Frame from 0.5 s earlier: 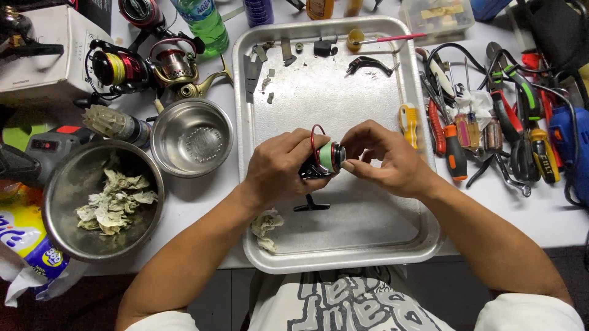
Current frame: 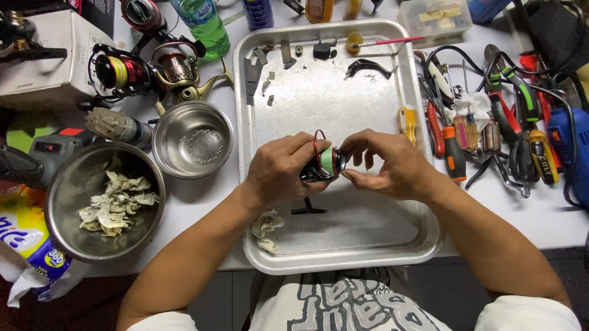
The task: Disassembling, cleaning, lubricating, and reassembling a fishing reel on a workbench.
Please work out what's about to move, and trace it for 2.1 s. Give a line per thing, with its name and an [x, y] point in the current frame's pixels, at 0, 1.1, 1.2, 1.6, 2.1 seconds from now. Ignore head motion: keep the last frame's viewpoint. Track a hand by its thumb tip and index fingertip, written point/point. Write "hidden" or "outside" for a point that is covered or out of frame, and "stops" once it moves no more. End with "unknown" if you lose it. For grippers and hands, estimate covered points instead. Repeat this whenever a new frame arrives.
round black drag knob: [341, 161] [343, 165] [341, 164] [343, 157] [362, 157]
right hand: [344, 171]/[343, 148] [346, 170]/[348, 155] [342, 176]/[342, 152] [346, 166]/[347, 145] [369, 169]/[359, 142]

